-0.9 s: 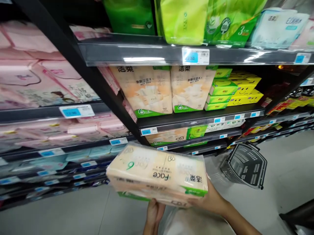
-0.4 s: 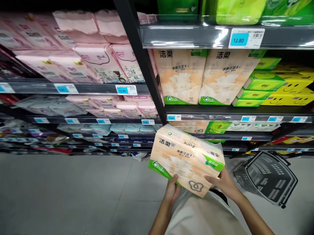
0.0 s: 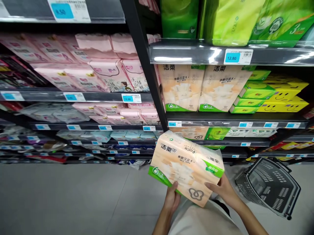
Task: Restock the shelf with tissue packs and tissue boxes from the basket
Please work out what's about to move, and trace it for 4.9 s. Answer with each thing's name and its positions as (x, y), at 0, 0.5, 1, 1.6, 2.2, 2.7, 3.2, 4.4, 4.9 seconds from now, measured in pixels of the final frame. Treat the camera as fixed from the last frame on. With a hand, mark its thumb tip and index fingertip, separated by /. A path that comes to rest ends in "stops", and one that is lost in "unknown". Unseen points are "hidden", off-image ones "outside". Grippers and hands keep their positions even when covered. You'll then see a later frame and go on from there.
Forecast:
peach and green tissue multipack: (186, 168) (188, 168) (192, 150) (197, 130) (239, 139) (278, 147) (269, 140) (211, 111) (204, 101)
left hand: (177, 180)/(176, 171) (177, 178)/(174, 166) (185, 164)/(178, 152) (186, 131)/(181, 128) unknown
right hand: (206, 182)/(208, 165) (209, 183)/(207, 169) (219, 175)/(219, 162) (228, 142)/(227, 129) (241, 156)/(243, 134) unknown

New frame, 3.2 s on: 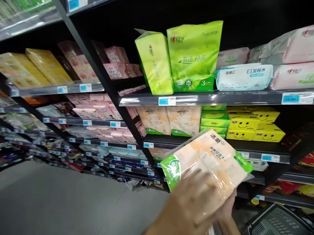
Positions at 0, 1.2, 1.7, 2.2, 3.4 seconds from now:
peach and green tissue multipack: (207, 168) (163, 136) (161, 127) (169, 127) (183, 128)
left hand: (207, 204)/(210, 179) (144, 148)/(145, 147) (139, 140)/(148, 141) (143, 143)/(153, 142) (149, 147)/(152, 142)
right hand: (231, 183)/(211, 167) (166, 131)/(177, 126) (166, 125)/(174, 118) (176, 130)/(184, 124) (184, 128)/(193, 122)

